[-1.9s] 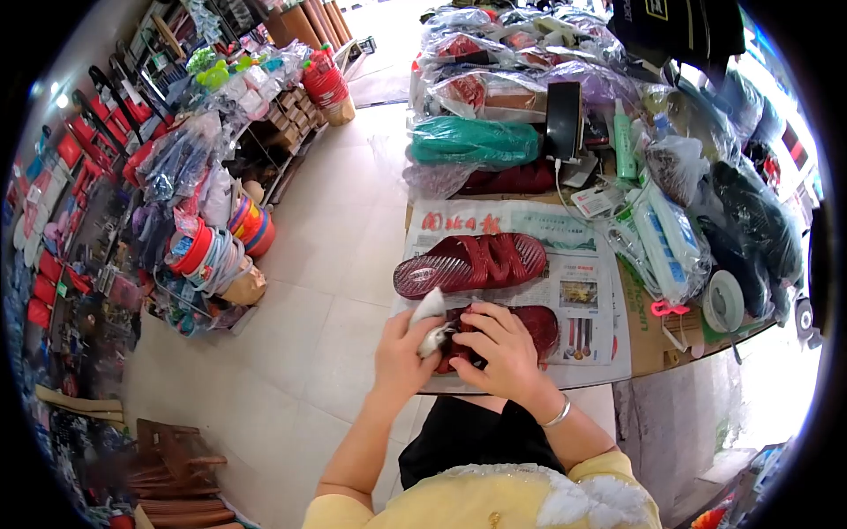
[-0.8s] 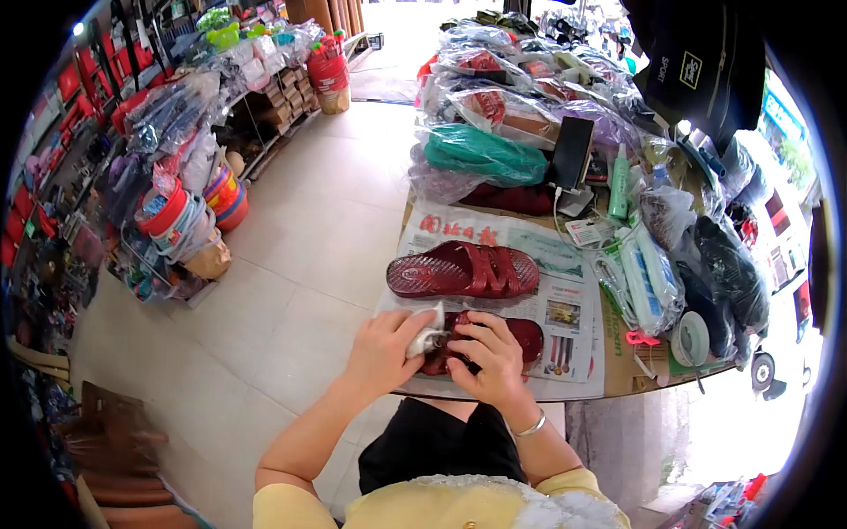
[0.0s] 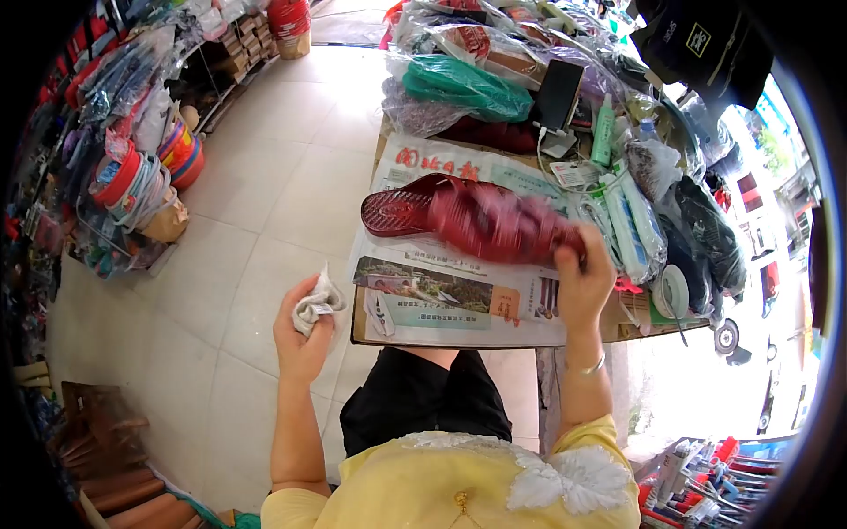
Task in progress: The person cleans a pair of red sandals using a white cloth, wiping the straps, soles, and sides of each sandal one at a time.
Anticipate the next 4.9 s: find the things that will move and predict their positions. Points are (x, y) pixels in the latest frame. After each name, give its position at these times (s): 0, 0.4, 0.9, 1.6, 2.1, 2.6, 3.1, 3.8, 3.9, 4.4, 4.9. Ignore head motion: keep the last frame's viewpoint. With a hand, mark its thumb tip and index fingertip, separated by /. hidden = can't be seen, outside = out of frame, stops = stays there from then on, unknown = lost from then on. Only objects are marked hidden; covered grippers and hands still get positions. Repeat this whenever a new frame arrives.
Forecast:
white cloth: (318, 303) (312, 324) (345, 293) (366, 293) (424, 288) (432, 284) (395, 280) (411, 288) (382, 294) (402, 291) (417, 283)
red sandal: (504, 225) (485, 152) stops
red sandal: (430, 208) (430, 208) (438, 220) (439, 283) (445, 280) stops
left hand: (323, 313)/(316, 279) (318, 334)/(310, 301) (350, 303)/(340, 263) (369, 305)/(374, 277) (411, 303)/(428, 268) (413, 303)/(426, 265) (391, 297)/(390, 260) (401, 312)/(412, 275) (377, 316)/(383, 280) (394, 315)/(401, 277) (402, 306)/(417, 277)
right hand: (547, 245)/(560, 233) (493, 186)/(503, 158) (462, 253)/(469, 203) (465, 311)/(473, 256) (467, 311)/(473, 257) (465, 312)/(472, 256) (510, 258)/(513, 238) unknown

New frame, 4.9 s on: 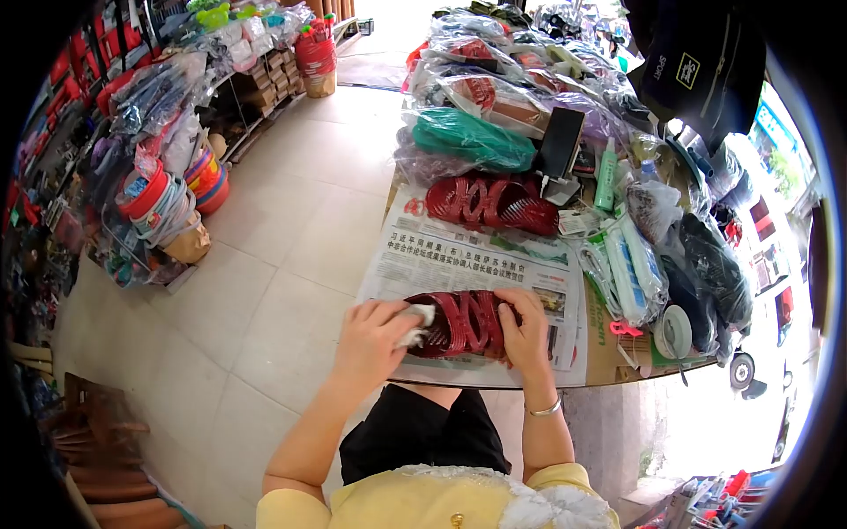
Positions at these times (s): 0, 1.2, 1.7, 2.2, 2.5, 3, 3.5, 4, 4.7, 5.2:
white cloth: (416, 324) (388, 329) (408, 330) (417, 326) (356, 323) (338, 322) (376, 325) (389, 326) (346, 329) (393, 324)
left hand: (401, 344)/(415, 318) (380, 347)/(390, 319) (399, 350)/(410, 323) (405, 347)/(415, 317) (357, 340)/(360, 310) (343, 337)/(344, 309) (372, 342)/(377, 312) (385, 344)/(389, 315) (352, 346)/(353, 317) (385, 337)/(393, 310)

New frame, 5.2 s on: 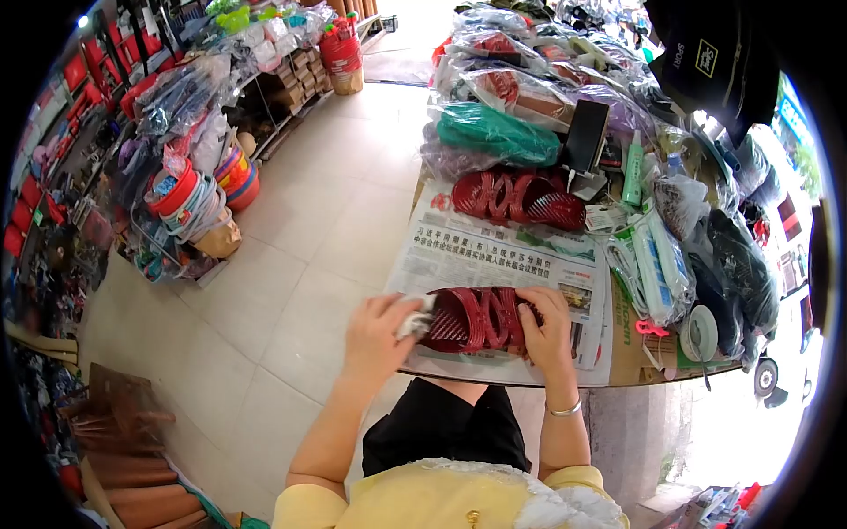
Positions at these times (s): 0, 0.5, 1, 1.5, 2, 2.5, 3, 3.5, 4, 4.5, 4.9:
white cloth: (417, 317) (406, 319) (415, 317) (444, 347) (486, 312) (506, 279) (515, 288) (525, 301) (500, 313) (486, 297) (449, 307)
red sandal: (467, 320) (470, 321) (469, 320) (454, 314) (454, 320) (457, 320) (456, 321) (456, 320) (454, 320) (464, 294) (471, 286)
left hand: (409, 331)/(416, 303) (406, 336)/(408, 308) (410, 334)/(414, 303) (434, 371)/(430, 322) (471, 363)/(462, 324) (464, 355)/(462, 338) (461, 357)/(463, 339) (449, 359)/(448, 330) (436, 354)/(442, 324) (442, 327)/(437, 307) (443, 337)/(427, 309)
right hand: (522, 309)/(521, 293) (521, 308)/(521, 294) (523, 306)/(522, 291) (452, 390)/(499, 342) (501, 333)/(499, 309) (511, 296)/(505, 282) (520, 301)/(515, 286) (527, 317)/(523, 302) (507, 335)/(501, 319) (484, 325)/(478, 311) (465, 332)/(456, 317)

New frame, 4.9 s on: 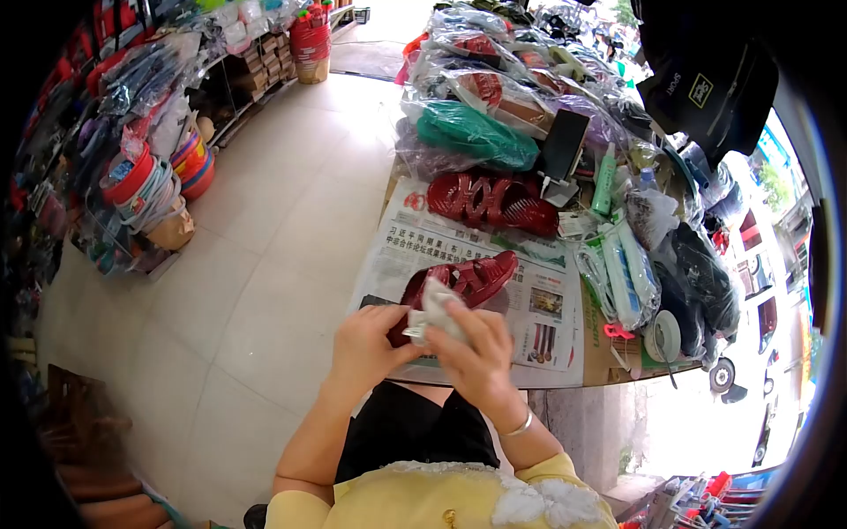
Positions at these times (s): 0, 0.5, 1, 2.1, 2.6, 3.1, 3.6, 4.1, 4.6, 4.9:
white cloth: (433, 313) (471, 282) (511, 274) (522, 286) (521, 275) (514, 264) (524, 264) (513, 262) (498, 292) (430, 300)
red sandal: (450, 291) (432, 294) (438, 298) (454, 321) (454, 322) (448, 321) (445, 322) (452, 348) (441, 329) (441, 334)
left hand: (423, 343)/(406, 314) (401, 348)/(396, 317) (400, 352)/(403, 321) (412, 368)/(423, 346) (409, 373)/(415, 352) (407, 357)/(399, 343) (402, 354)/(384, 322) (400, 359)/(385, 328) (401, 342)/(388, 313) (401, 343)/(388, 314)
right hand: (448, 338)/(442, 324) (476, 318)/(467, 300) (506, 296)/(506, 280) (525, 303)/(528, 289) (524, 292)/(523, 277) (518, 282)/(514, 269) (522, 288)/(520, 275) (521, 288)/(522, 268) (509, 310)/(505, 296) (463, 317)/(453, 305)

